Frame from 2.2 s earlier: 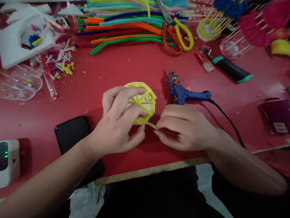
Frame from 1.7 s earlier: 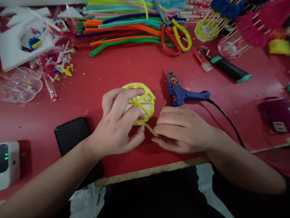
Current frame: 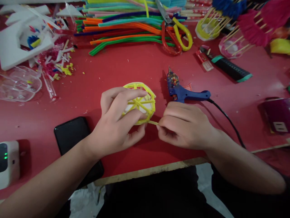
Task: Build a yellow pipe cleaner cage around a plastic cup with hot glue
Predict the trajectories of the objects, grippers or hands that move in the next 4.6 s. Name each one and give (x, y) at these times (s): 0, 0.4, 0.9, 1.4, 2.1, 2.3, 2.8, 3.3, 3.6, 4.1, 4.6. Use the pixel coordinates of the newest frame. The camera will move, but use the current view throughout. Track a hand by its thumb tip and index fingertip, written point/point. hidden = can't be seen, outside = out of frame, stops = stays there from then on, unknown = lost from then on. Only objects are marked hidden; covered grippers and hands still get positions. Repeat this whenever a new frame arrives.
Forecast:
yellow pipe cleaner cage: (139, 104) (139, 103) (139, 103) (139, 102) (138, 103) (138, 103) (136, 101) (133, 95) stops
blue hot glue gun: (179, 91) (179, 91) (179, 91) (179, 91) (179, 91) (179, 91) (182, 93) (206, 119) (209, 117) (204, 116) (203, 115)
left hand: (138, 121)/(142, 119) (139, 119)/(144, 119) (139, 119)/(145, 118) (139, 118)/(145, 117) (141, 117)/(144, 120) (140, 118)/(144, 120) (139, 116)/(141, 117) (134, 112)/(133, 110) (133, 110)/(134, 110) stops
right hand: (159, 122)/(164, 132) (159, 122)/(164, 132) (158, 125)/(162, 135) (159, 123)/(162, 133) (152, 132)/(154, 136) (154, 136)/(157, 135) (190, 100)/(184, 87) (181, 118)/(178, 115) (185, 116)/(187, 118) (185, 116)/(186, 117) (187, 118)/(189, 119)

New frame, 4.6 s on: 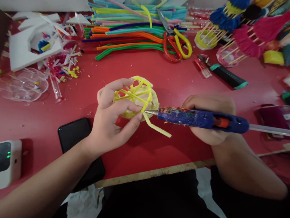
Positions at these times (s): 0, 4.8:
blue hot glue gun: (203, 119) (207, 105)
right hand: (188, 121)/(190, 122) (192, 110)/(192, 110)

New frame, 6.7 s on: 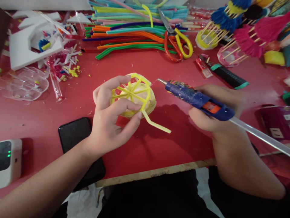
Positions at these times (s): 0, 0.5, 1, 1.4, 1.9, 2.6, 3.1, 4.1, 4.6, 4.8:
yellow pipe cleaner cage: (134, 96) (132, 94) (134, 97) (133, 98) (137, 101) (140, 104) (142, 105) (144, 108) stops
blue hot glue gun: (199, 101) (201, 106) (183, 92) (185, 89) stops
left hand: (137, 112)/(137, 112) (134, 111)/(135, 110) (136, 112)/(139, 112) (137, 111)/(138, 112) (141, 117)/(144, 116) (143, 120)/(145, 121) (144, 121)/(146, 122) (144, 125)/(146, 126) (138, 127)/(143, 127) (135, 126)/(142, 126)
right hand: (191, 107)/(189, 102) (186, 110)/(186, 107) (201, 95)/(188, 83) (157, 123)/(159, 127) (166, 108)/(166, 113) (161, 110)/(169, 113) (165, 106)/(165, 110) (165, 107)/(163, 110) (165, 114)/(157, 115) (164, 116)/(158, 117)

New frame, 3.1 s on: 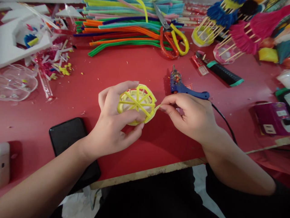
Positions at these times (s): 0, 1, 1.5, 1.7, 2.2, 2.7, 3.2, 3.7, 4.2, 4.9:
yellow pipe cleaner cage: (137, 104) (139, 107) (140, 108) (141, 107) (142, 105) (146, 101) (152, 121) (146, 116) (145, 101) (144, 102)
left hand: (139, 120)/(142, 122) (139, 125)/(141, 126) (133, 127)/(138, 127) (131, 126)/(137, 126) (140, 124)/(140, 119) (138, 121)/(144, 98) unknown
right hand: (161, 105)/(161, 109) (160, 105)/(159, 109) (160, 113)/(153, 114) (159, 115)/(153, 116) (159, 117)/(153, 119) (164, 107)/(158, 108) (168, 108)/(166, 111) (166, 111)/(165, 112) (157, 117)/(154, 119) (155, 118)/(154, 121)

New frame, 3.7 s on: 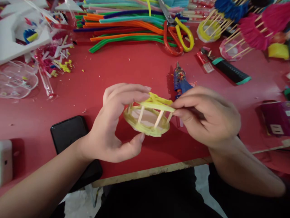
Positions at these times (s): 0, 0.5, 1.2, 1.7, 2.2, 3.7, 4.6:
yellow pipe cleaner cage: (149, 115) (147, 100) stops
left hand: (140, 130)/(156, 96) (139, 122)/(145, 114) (143, 117)/(146, 115) (145, 119)/(147, 115) (141, 117)/(146, 114) (144, 121)/(147, 119) (142, 117)/(146, 124)
right hand: (170, 110)/(168, 111) (159, 115)/(157, 118) (157, 117)/(156, 120) (158, 117)/(156, 122) (157, 118)/(155, 122) (158, 112)/(158, 117) (157, 114)/(156, 121)

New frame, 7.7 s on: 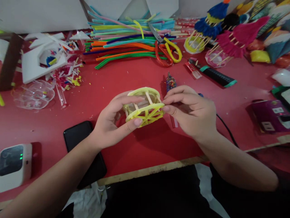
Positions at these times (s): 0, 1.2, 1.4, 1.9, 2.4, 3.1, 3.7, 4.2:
yellow pipe cleaner cage: (144, 107) (138, 113) (135, 111) (141, 115) (141, 114) (140, 109) (141, 111) (139, 109)
blue hot glue gun: (172, 84) (172, 84) (172, 84) (172, 84) (172, 84) (185, 93) (185, 91) (184, 93)
left hand: (142, 122)/(143, 100) (144, 126)/(144, 123) (139, 121)/(139, 123) (143, 126)/(142, 128) (133, 105)/(132, 99) (144, 126)/(126, 89) (139, 123)/(136, 93) (147, 129)/(143, 97)
right hand: (160, 106)/(160, 106) (153, 121)/(151, 123) (154, 120)/(147, 119) (149, 126)/(151, 128) (162, 96)/(159, 96) (199, 90)/(188, 79) (154, 121)/(152, 116) (187, 93)/(176, 84)

